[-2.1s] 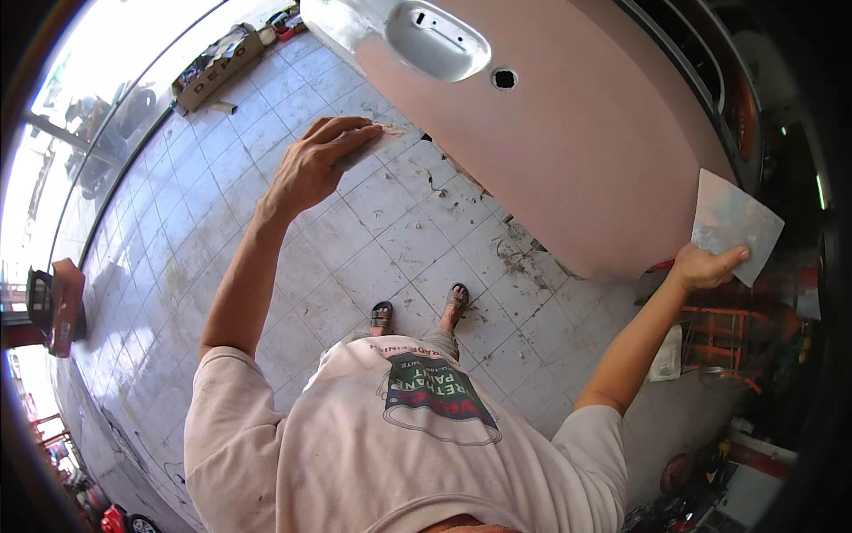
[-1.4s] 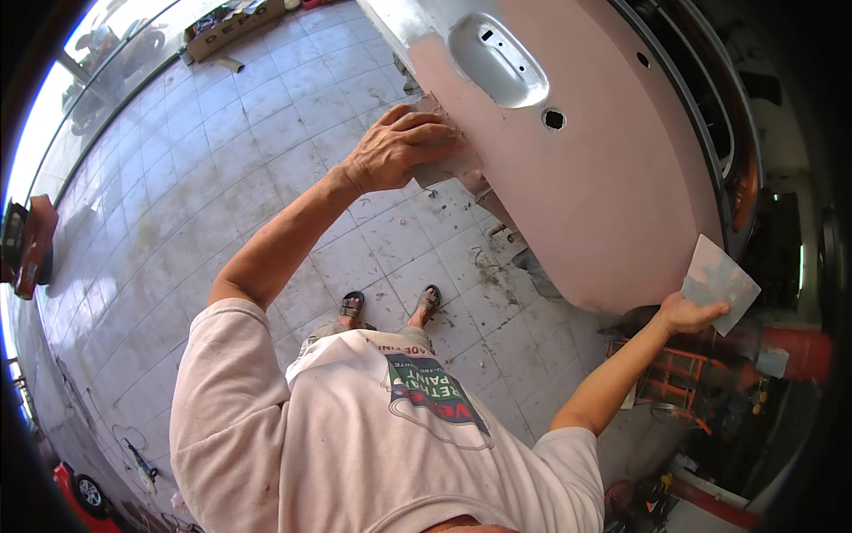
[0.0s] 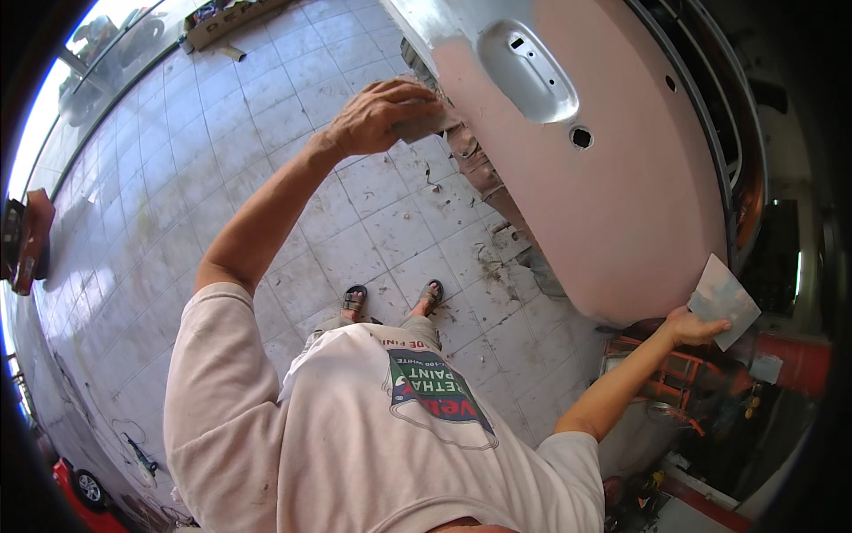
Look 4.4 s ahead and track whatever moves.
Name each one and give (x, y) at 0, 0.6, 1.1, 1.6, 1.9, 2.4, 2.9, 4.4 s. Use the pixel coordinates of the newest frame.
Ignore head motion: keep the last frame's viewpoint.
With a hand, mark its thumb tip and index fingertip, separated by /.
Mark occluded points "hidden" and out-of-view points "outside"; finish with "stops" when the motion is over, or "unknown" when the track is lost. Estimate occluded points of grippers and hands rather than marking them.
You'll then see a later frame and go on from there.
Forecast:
filler-coated metal spreader: (426, 117) (452, 156) (464, 116) (542, 92) (507, 133) (454, 66) (403, 84) (436, 31)
wide stained metal putty plates: (723, 301) (718, 296) (724, 311) stops
left hand: (408, 114)/(445, 101) (423, 157)/(468, 150) (438, 135)/(475, 123) (507, 87)/(557, 89) (479, 139)/(520, 136) (417, 78)/(468, 67) (388, 86)/(421, 73) (420, 37)/(446, 19)
right hand: (731, 323)/(735, 309) (725, 320)/(734, 302) (733, 334)/(739, 326) stops

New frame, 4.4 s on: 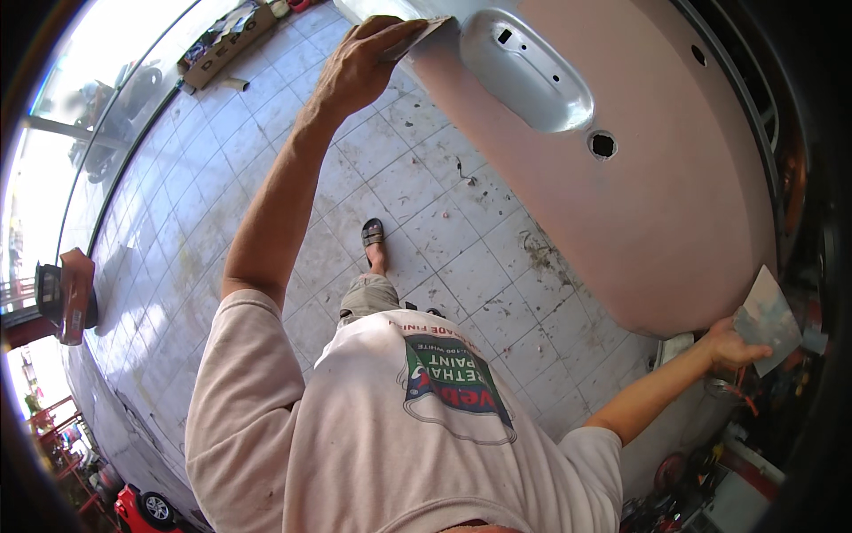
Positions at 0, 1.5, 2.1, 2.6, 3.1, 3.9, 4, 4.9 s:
filler-coated metal spreader: (417, 39) (433, 166) (459, 154) (438, 70) (455, 154) (377, 37) (368, 28) (356, 19)
wide stained metal putty plates: (767, 320) (767, 320) (767, 320) (768, 316) (766, 320) (758, 319) (755, 303) (766, 306)
left hand: (401, 50)/(423, 23) (421, 176)/(461, 167) (434, 170)/(474, 159) (423, 81)/(443, 55) (431, 164)/(470, 144) (400, 58)/(422, 32) (391, 59)/(412, 34) (369, 27)/(366, 12)
right hand: (773, 351)/(787, 330) (772, 352)/(786, 331) (772, 349)/(785, 329) (772, 348)/(785, 332) (773, 349)/(784, 332) (750, 314)/(760, 306) (746, 295)/(756, 292) (769, 329)/(770, 299)

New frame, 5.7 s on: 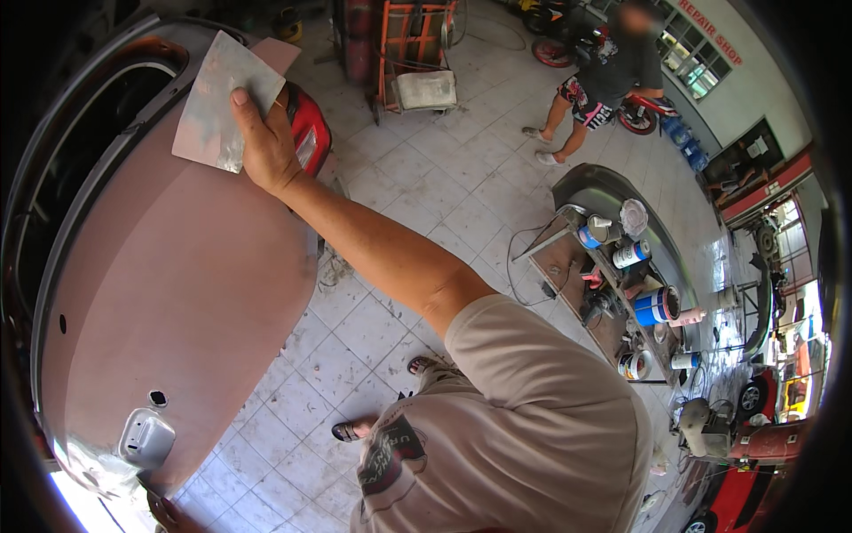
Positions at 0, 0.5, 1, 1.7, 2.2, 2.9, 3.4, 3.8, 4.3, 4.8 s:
filler-coated metal spreader: (157, 504) (162, 511) (161, 491) (185, 476) (158, 481) (221, 463) (193, 439) (262, 425) (193, 472) (228, 466)
wide stained metal putty plates: (226, 101) (229, 99) (277, 61) (280, 46) (272, 53) (268, 58) (267, 59) (265, 60) (268, 53) (265, 51)
left hand: (161, 497)/(152, 497) (161, 500)/(147, 493) (166, 493)/(150, 485) (202, 483)/(176, 469) (166, 486)/(149, 479) (232, 463)/(206, 458) (209, 449)/(179, 438) (277, 428)/(247, 424) (210, 456)/(179, 482) (240, 458)/(212, 464)
right hand: (240, 91)/(234, 80) (237, 90)/(228, 80) (294, 46)/(293, 26) (293, 30)/(299, 14) (288, 39)/(289, 15) (283, 45)/(285, 13) (282, 46)/(285, 15) (276, 47)/(276, 16) (278, 43)/(287, 10) (276, 38)/(281, 11)

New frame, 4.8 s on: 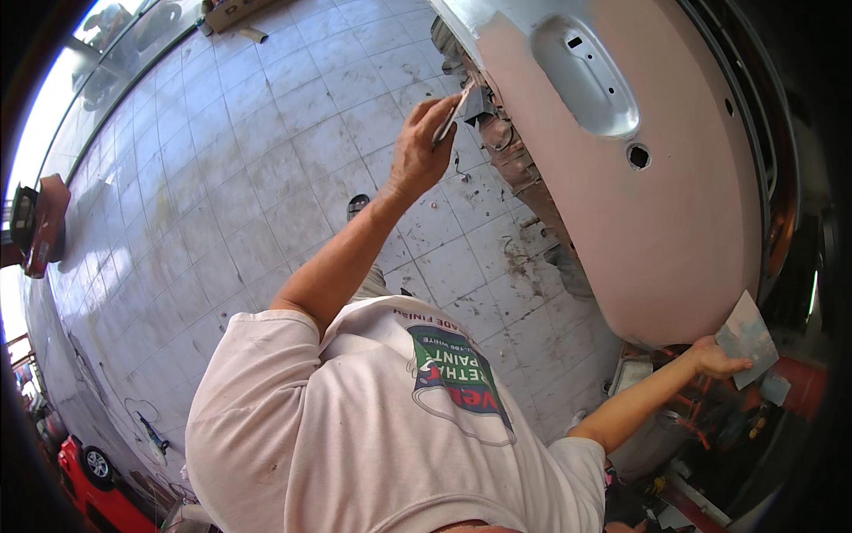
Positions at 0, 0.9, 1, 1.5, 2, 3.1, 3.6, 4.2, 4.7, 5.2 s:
filler-coated metal spreader: (453, 113) (438, 82) (438, 64) (498, 147) (456, 57) (477, 165) (461, 87) (523, 227) (494, 225) (453, 52)
wide stained metal putty plates: (747, 338) (750, 345) (751, 343) (748, 345) (748, 343) (749, 330) (752, 335) (752, 326) (747, 313) (748, 324)
left hand: (454, 133)/(467, 98) (433, 94)/(460, 77) (433, 75)/(456, 55) (481, 163)/(516, 148) (450, 68)/(466, 49) (459, 180)/(487, 147) (445, 102)/(488, 63) (516, 239)/(545, 203) (497, 230)/(509, 198) (439, 75)/(468, 38)
right hand: (752, 360)/(760, 354) (756, 366)/(761, 355) (755, 367)/(761, 356) (752, 366)/(762, 357) (751, 366)/(761, 357) (754, 355)/(762, 341) (758, 359)/(770, 345) (756, 354)/(770, 330) (753, 346)/(761, 316) (753, 352)/(762, 326)

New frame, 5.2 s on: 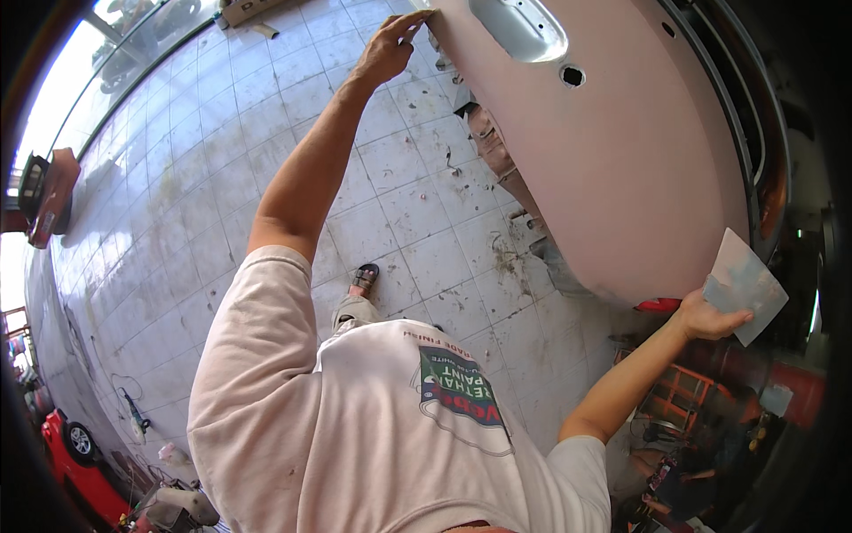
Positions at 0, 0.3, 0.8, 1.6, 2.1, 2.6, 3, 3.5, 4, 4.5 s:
filler-coated metal spreader: (415, 27) (468, 111) (515, 206) (426, 114) (429, 67) (518, 209) (502, 221) (439, 169) (395, 24) (486, 157)
wide stained metal putty plates: (744, 285) (747, 279) (743, 269) (742, 280) (748, 281) (740, 257) (727, 240) (732, 251) (735, 276) (732, 272)
left hand: (404, 47)/(428, 13) (451, 124)/(487, 93) (515, 223)/(543, 197) (431, 128)/(440, 91) (422, 83)/(453, 50) (507, 217)/(537, 191) (503, 237)/(519, 198) (443, 186)/(445, 150) (398, 30)/(405, 8) (467, 172)/(505, 130)
right hand: (753, 312)/(761, 290) (757, 307)/(770, 280) (755, 300)/(766, 270) (752, 309)/(753, 284) (755, 311)/(765, 286) (754, 294)/(761, 246) (737, 266)/(748, 226) (736, 274)/(750, 247) (745, 305)/(758, 281) (740, 301)/(763, 275)

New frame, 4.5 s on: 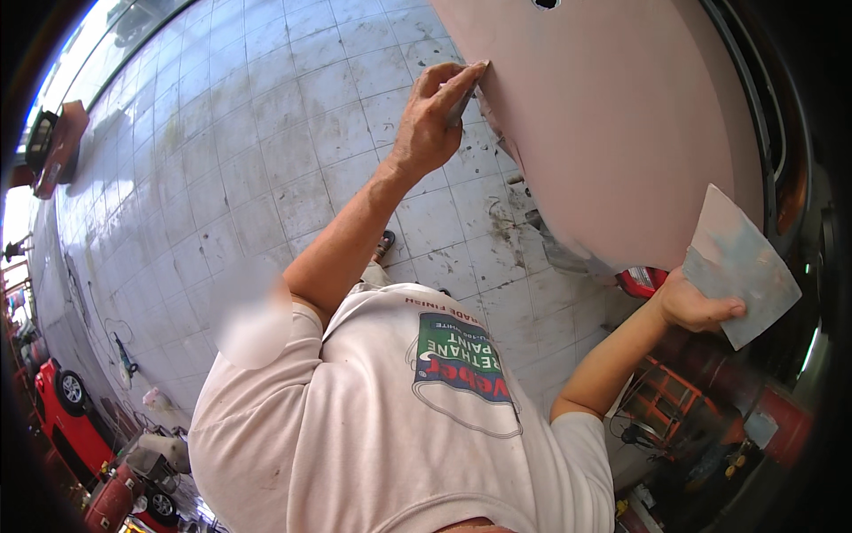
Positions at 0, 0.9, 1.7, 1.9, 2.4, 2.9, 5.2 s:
filler-coated metal spreader: (465, 95) (519, 219) (358, 43) (404, 25) (470, 9) outside (561, 337)
wide stained metal putty plates: (740, 264) (728, 221) (723, 260) (723, 268) (718, 278) (708, 291) (568, 267)
left hand: (445, 111)/(485, 67) (512, 240)/(547, 218) (364, 45)/(370, 13) (392, 26)/(428, 2) (447, 14)/(477, 2) outside (536, 348)/(576, 349)
right hand: (746, 299)/(775, 278) (728, 247)/(753, 216) (716, 281)/(738, 266) (718, 292)/(739, 277) (707, 301)/(733, 297) (698, 312)/(717, 297) (593, 262)/(577, 254)

